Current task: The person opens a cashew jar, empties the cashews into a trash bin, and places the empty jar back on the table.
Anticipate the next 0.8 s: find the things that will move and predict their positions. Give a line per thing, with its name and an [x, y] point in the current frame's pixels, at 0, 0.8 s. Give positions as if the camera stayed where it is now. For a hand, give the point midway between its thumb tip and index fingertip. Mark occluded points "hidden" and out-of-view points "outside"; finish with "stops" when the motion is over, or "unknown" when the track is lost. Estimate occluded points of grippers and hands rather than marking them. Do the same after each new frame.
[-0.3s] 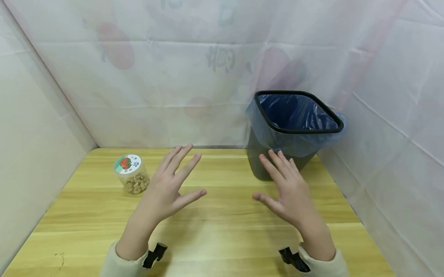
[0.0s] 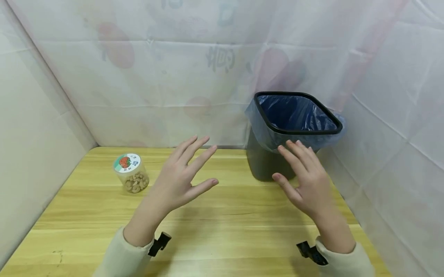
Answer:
left hand: [223, 164] [278, 155]
right hand: [284, 162] [314, 140]

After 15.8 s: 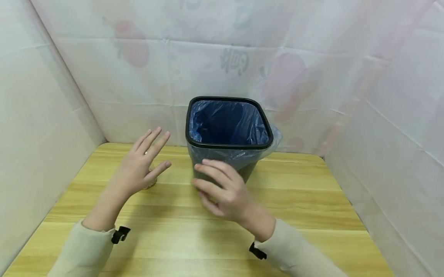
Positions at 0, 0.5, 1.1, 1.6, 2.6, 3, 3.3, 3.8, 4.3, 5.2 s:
clear plastic cashew jar: hidden [146, 177] [148, 175] [151, 175] [174, 188] [195, 199] [212, 197] [228, 195] [234, 200] [235, 202]
jar lid with white printed label: hidden [141, 160] [141, 160] [143, 161] [162, 175] [182, 184] [196, 185] [209, 187] [213, 193] [212, 194]
left hand: [175, 150] [161, 154] [159, 157] [161, 160] [183, 177] [206, 189] [220, 190] [233, 192] [236, 199] [235, 199]
right hand: [201, 186] [163, 184] [155, 174] [153, 172] [172, 183] [190, 194] [203, 196] [221, 197] [229, 201] [229, 202]

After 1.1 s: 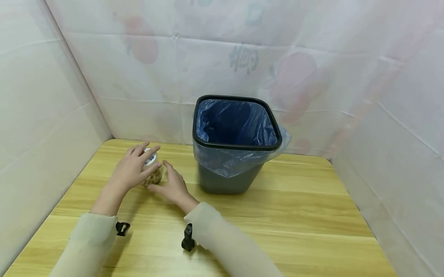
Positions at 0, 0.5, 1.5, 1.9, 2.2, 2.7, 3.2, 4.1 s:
clear plastic cashew jar: [153, 173] [157, 173] [180, 188] [202, 199] [219, 198] [235, 197] [241, 202] [242, 204]
jar lid with white printed label: [147, 158] [149, 159] [168, 174] [188, 184] [203, 185] [216, 188] [220, 194] [220, 196]
left hand: [165, 155] [167, 158] [189, 177] [213, 190] [228, 192] [241, 194] [243, 201] [242, 201]
right hand: [161, 172] [158, 170] [177, 182] [196, 194] [209, 196] [227, 198] [235, 203] [236, 203]

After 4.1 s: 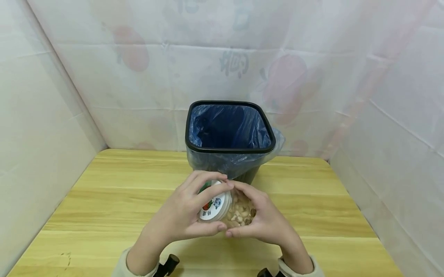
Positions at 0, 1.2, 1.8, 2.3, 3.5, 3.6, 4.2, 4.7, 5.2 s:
left hand: [237, 205] [234, 197] [230, 191] [232, 195] [230, 197] [229, 196] [230, 197] [230, 202] [229, 196]

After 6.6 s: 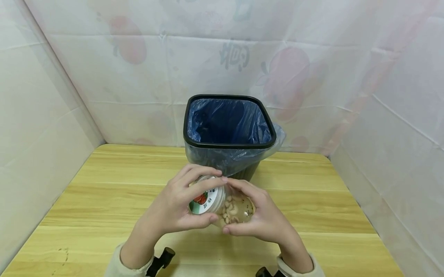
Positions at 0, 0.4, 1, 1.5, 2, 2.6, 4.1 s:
left hand: [230, 199] [228, 191] [227, 191] [230, 200] [229, 197] [226, 189] [229, 193]

